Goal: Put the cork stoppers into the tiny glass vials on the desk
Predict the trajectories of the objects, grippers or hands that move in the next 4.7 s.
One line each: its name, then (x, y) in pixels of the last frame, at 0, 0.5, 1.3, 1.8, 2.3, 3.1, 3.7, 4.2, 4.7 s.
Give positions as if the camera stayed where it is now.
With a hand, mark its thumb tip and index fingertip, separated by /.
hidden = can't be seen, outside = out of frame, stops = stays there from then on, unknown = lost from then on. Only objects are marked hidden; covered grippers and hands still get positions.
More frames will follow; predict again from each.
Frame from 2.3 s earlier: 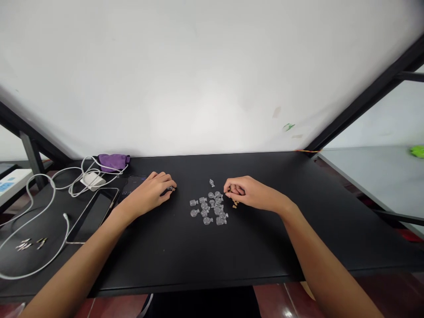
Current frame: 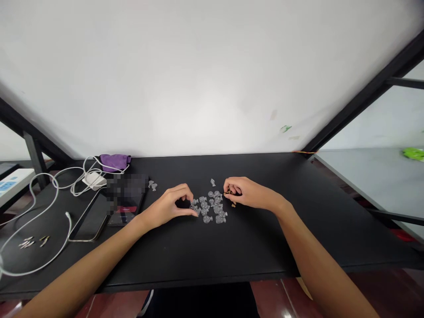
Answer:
tiny narrow glass vial: (213, 183) (216, 183) (174, 208) hidden hidden hidden hidden hidden hidden
left hand: (198, 215)/(191, 205) (193, 196)/(197, 191) (187, 190)/(192, 185) (187, 189)/(193, 184) (193, 195)/(198, 184) (200, 206)/(197, 185) (206, 227)/(198, 187) (204, 223)/(197, 186) (204, 223)/(197, 187)
right hand: (226, 195)/(229, 196) (222, 183)/(214, 181) (195, 207)/(190, 207) (198, 222)/(196, 227) (217, 203)/(215, 189) (217, 218)/(221, 187) (216, 219)/(220, 186) (216, 221)/(220, 186) (214, 223)/(220, 186)

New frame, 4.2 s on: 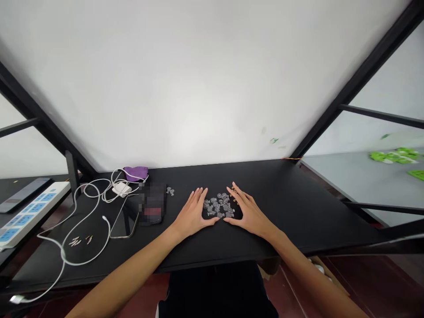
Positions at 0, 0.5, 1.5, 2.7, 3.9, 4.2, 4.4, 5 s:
pile of tiny glass vials: (219, 207) (219, 207) (219, 207) (219, 207) (227, 207) (226, 203) (224, 200) (222, 193)
left hand: (218, 219)/(209, 189) (217, 219)/(209, 190) (198, 184)/(200, 177) (201, 185)/(203, 180) (237, 213)/(231, 189) (234, 206)/(232, 192) (230, 200)/(228, 187) (222, 192)/(222, 180)
right hand: (227, 217)/(227, 188) (226, 218)/(227, 188) (226, 172)/(219, 170) (227, 171)/(222, 172) (230, 170)/(225, 173) (230, 170)/(225, 173) (230, 170)/(225, 173) (229, 173)/(227, 177)

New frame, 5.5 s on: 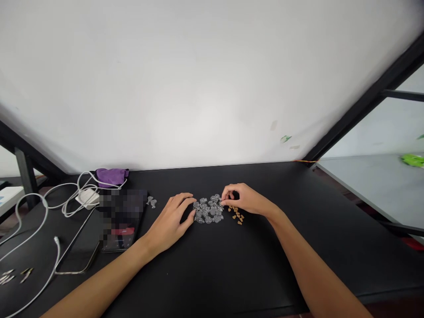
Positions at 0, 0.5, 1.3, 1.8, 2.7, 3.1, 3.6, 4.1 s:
left hand: (193, 211)/(198, 202) (184, 204)/(180, 218) (184, 207)/(182, 221) (185, 209)/(183, 223) (187, 209)/(183, 224) stops
right hand: (221, 203)/(224, 204) (229, 178)/(229, 188) (231, 178)/(231, 187) (230, 178)/(230, 188) (230, 179)/(229, 187) (226, 184)/(227, 191) (221, 194)/(218, 193) (219, 196)/(214, 193)

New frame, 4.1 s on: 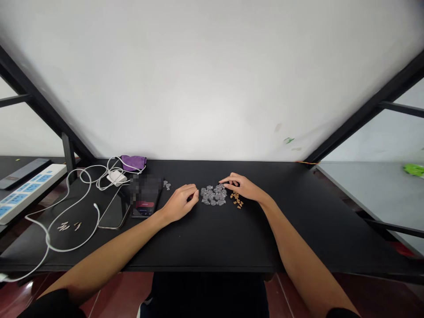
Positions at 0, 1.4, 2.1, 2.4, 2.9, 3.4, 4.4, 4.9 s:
small cork stopper: hidden hidden (231, 194) (230, 196) (212, 194) (209, 195) stops
tiny narrow glass vial: hidden (208, 197) (227, 183) stops
left hand: (199, 192)/(194, 202) (207, 203)/(211, 197) (206, 208)/(205, 205) (206, 204)/(206, 202) (206, 199)/(204, 195) (207, 198)/(204, 194) (207, 201)/(204, 198) (206, 200)/(202, 198)
right hand: (224, 184)/(219, 183) (208, 201)/(207, 194) (230, 194)/(232, 193) (228, 196)/(230, 197) (214, 195)/(213, 194) (211, 198)/(210, 195) (212, 199)/(212, 200) (210, 197)/(208, 195)

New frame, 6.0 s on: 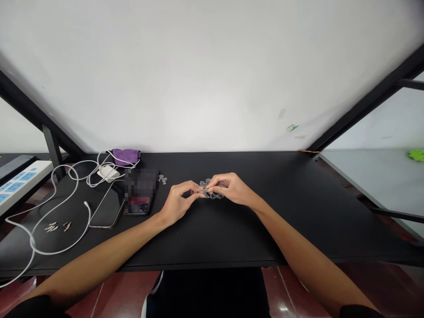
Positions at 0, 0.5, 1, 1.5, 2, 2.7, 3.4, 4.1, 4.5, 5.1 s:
tiny round glass vial: (203, 191) (205, 193) (207, 211) stops
small cork stopper: (207, 190) (209, 191) (212, 212) stops
small cork stopper: hidden hidden hidden hidden hidden hidden hidden (235, 181) (230, 173) (208, 184)
tiny narrow glass vial: hidden hidden hidden hidden (225, 186) (217, 190) (225, 182) stops
left hand: (205, 194)/(201, 195) (207, 198)/(205, 193) (208, 218)/(212, 211) (202, 197)/(207, 195) (203, 196)/(206, 195) (203, 195)/(209, 186) (200, 192)/(201, 193) (198, 187)/(207, 178) (200, 188)/(203, 184) (201, 188)/(202, 184)
right hand: (209, 189)/(208, 191) (211, 190)/(209, 190) (222, 174)/(221, 177) (226, 180)/(226, 181) (225, 186)/(225, 185) (215, 192)/(217, 191) (230, 171)/(230, 174) (234, 178)/(236, 182) (229, 173)/(231, 174) (209, 186)/(209, 182)

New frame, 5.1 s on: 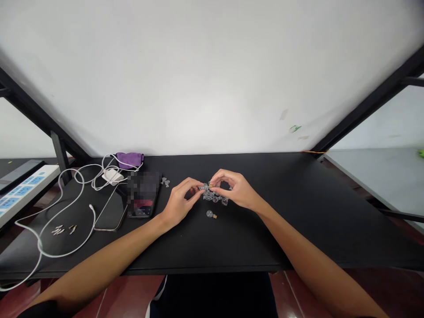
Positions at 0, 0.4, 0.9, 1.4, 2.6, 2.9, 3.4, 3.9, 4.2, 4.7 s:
tiny round glass vial: (205, 188) (206, 188) (206, 189) (205, 190) (218, 200) (218, 210) stops
small cork stopper: (211, 186) (210, 187) (210, 188) (209, 189) (222, 202) (222, 213) (221, 214) stops
left hand: (203, 190)/(204, 186) (205, 193)/(206, 188) (205, 193)/(206, 188) (205, 194)/(205, 193) (206, 195)/(208, 197) (207, 198)/(211, 199) (209, 203)/(213, 203) (207, 201)/(210, 197) stops
right hand: (212, 188)/(211, 184) (211, 188)/(211, 184) (210, 190)/(210, 188) (209, 188)/(209, 189) (222, 203)/(221, 201) (222, 213)/(223, 213) (223, 217)/(222, 216) (224, 184)/(225, 190) (231, 178)/(232, 181) (227, 177)/(220, 178)

